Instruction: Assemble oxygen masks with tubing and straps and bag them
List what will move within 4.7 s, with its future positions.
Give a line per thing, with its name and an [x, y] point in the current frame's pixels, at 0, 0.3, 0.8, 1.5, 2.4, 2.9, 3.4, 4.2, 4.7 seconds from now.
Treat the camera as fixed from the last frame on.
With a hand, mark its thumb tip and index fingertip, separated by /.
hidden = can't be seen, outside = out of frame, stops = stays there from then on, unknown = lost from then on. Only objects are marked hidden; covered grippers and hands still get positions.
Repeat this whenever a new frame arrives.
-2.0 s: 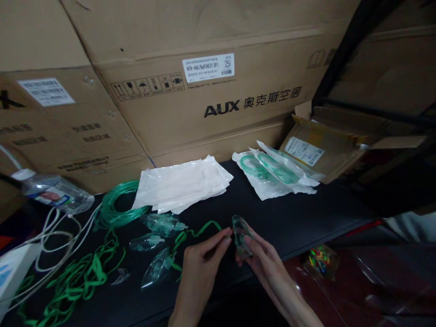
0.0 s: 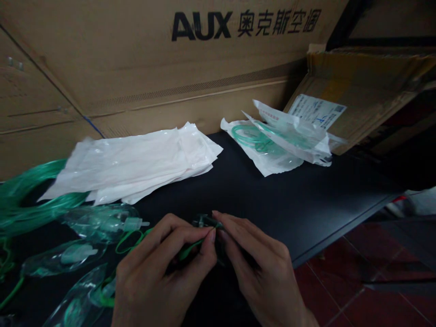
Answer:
clear green oxygen mask: [213, 233] [208, 227] [209, 243] [205, 251] [209, 246] [209, 246] [212, 242] [198, 266] [198, 269]
green elastic strap: [138, 240] [132, 242] [128, 250] [128, 252] [138, 245] [138, 245] [134, 252] [123, 271] [131, 268]
left hand: [208, 234]/[209, 241] [206, 237]/[209, 243] [217, 239]/[217, 227] [203, 259]/[213, 239] unknown
right hand: [224, 237]/[210, 215] [222, 244]/[209, 216] [230, 236]/[219, 239] [247, 241]/[238, 245] [246, 255]/[229, 236] [252, 278]/[215, 276] [235, 267]/[205, 259] [219, 285]/[202, 295] [218, 288]/[201, 298]

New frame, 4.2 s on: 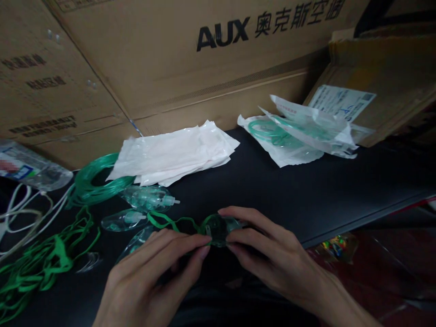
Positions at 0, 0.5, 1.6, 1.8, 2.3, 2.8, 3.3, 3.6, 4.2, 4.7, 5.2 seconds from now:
clear green oxygen mask: [221, 228] [221, 231] [223, 229] [218, 225] [219, 224] [211, 224] [199, 226] [211, 225] [227, 209] [238, 193] [242, 193]
green elastic strap: [170, 223] [174, 222] [171, 222] [169, 221] [169, 223] [171, 228] [185, 243] [203, 242] [214, 229] [213, 223] [216, 220]
left hand: [202, 255]/[211, 245] [206, 255]/[214, 246] [214, 254]/[224, 245] [209, 245]/[219, 239] [211, 245]/[218, 240] [207, 243]/[213, 240] [196, 243]/[200, 238] [206, 244]/[213, 240] [213, 240]/[215, 212] [102, 196]/[105, 184] [92, 184]/[94, 185]
right hand: [237, 244]/[225, 246] [236, 247]/[224, 249] [234, 247]/[224, 241] [236, 246]/[236, 235] [238, 241]/[223, 239] [245, 242]/[226, 234] [267, 243]/[251, 240] [258, 242]/[245, 238] [230, 216]/[225, 195] [240, 197]/[234, 184] [244, 196]/[236, 181]

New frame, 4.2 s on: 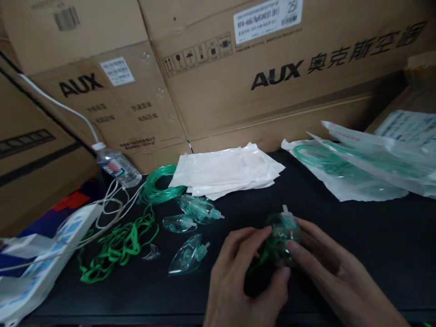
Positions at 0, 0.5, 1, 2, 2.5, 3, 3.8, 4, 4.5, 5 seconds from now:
clear green oxygen mask: [282, 234] [292, 221] [298, 221] [305, 220] outside outside [320, 252] [315, 251] [307, 245] [313, 253]
green elastic strap: [267, 253] [264, 246] [269, 243] [279, 242] outside outside [352, 306] [346, 299] [344, 303] [346, 305]
coil of green tubing: hidden [163, 183] [161, 185] [125, 115] [311, 252] [299, 242] [284, 237] [283, 235] [288, 233] [283, 236]
left hand: [265, 264]/[271, 234] [167, 198]/[167, 189] [162, 187]/[160, 187] [99, 106]/[100, 110] [296, 286]/[310, 264] [278, 249]/[280, 234] [248, 211]/[253, 206] [247, 209]/[252, 202] [269, 218]/[284, 213] [270, 214]/[266, 203]
right hand: [287, 243]/[277, 220] [298, 225]/[285, 210] [303, 226]/[289, 207] [321, 217]/[298, 205] outside/[406, 280] outside/[423, 285] [316, 232]/[295, 238] [312, 234]/[293, 239] [304, 243]/[290, 236] [308, 250]/[296, 246]

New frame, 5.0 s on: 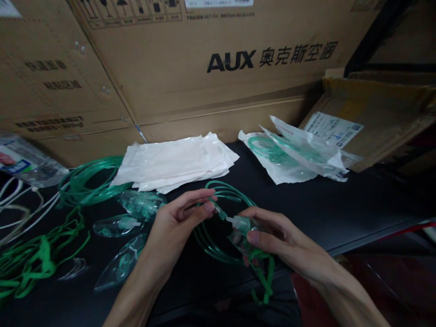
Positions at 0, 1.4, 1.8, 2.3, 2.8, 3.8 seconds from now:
clear green oxygen mask: [247, 234] [252, 222] [254, 226] [239, 228] [251, 214] [240, 205]
green elastic strap: [264, 274] [271, 257] [272, 262] [273, 267] [280, 267] [224, 230]
coil of green tubing: [225, 223] [223, 224] [219, 224] [218, 226] [219, 227] [214, 227]
left hand: [215, 203]/[213, 192] [221, 221]/[230, 215] [221, 217]/[229, 224] [223, 227]/[229, 237] [208, 241]/[213, 230] [222, 280]/[232, 264]
right hand: [242, 233]/[235, 230] [234, 221]/[236, 236] [235, 229]/[233, 235] [245, 234]/[226, 230] [232, 219]/[232, 220] [254, 186]/[245, 191]

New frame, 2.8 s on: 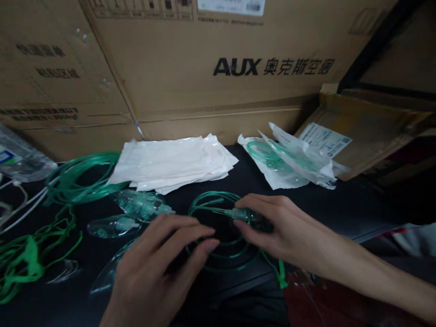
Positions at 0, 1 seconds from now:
clear green oxygen mask: [252, 219] [242, 210]
green elastic strap: [279, 271] [226, 235]
left hand: [212, 245]/[216, 234] [220, 282]/[231, 267]
right hand: [234, 223]/[233, 224] [256, 193]/[246, 197]

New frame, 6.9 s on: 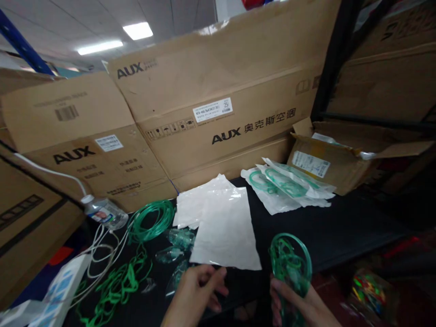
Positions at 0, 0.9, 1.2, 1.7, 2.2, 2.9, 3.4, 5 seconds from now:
clear green oxygen mask: [292, 277] [317, 312] [314, 303] [284, 274] [275, 270] [268, 252] [247, 249] hidden
green elastic strap: [286, 259] [301, 307] [298, 310] [276, 268] [269, 259] [259, 246] [241, 244] hidden
coil of green tubing: [291, 271] [315, 303] [310, 296] [300, 296] [294, 298] [280, 288] [251, 257] hidden
white and clear packaging bag: [225, 227] [245, 236] [246, 235] [245, 229] [227, 248] [240, 227] [243, 237] hidden
left hand: [223, 268]/[219, 287] [263, 274]/[271, 265] [264, 264]/[269, 265] [260, 258]/[263, 255] [270, 270]/[273, 268] [263, 273]/[271, 270] [262, 273]/[270, 271] unknown
right hand: [273, 278]/[274, 298] outside/[303, 319] outside/[288, 283] [287, 276]/[277, 271] [283, 276]/[272, 266] [281, 261]/[272, 255] [271, 266]/[261, 266] unknown

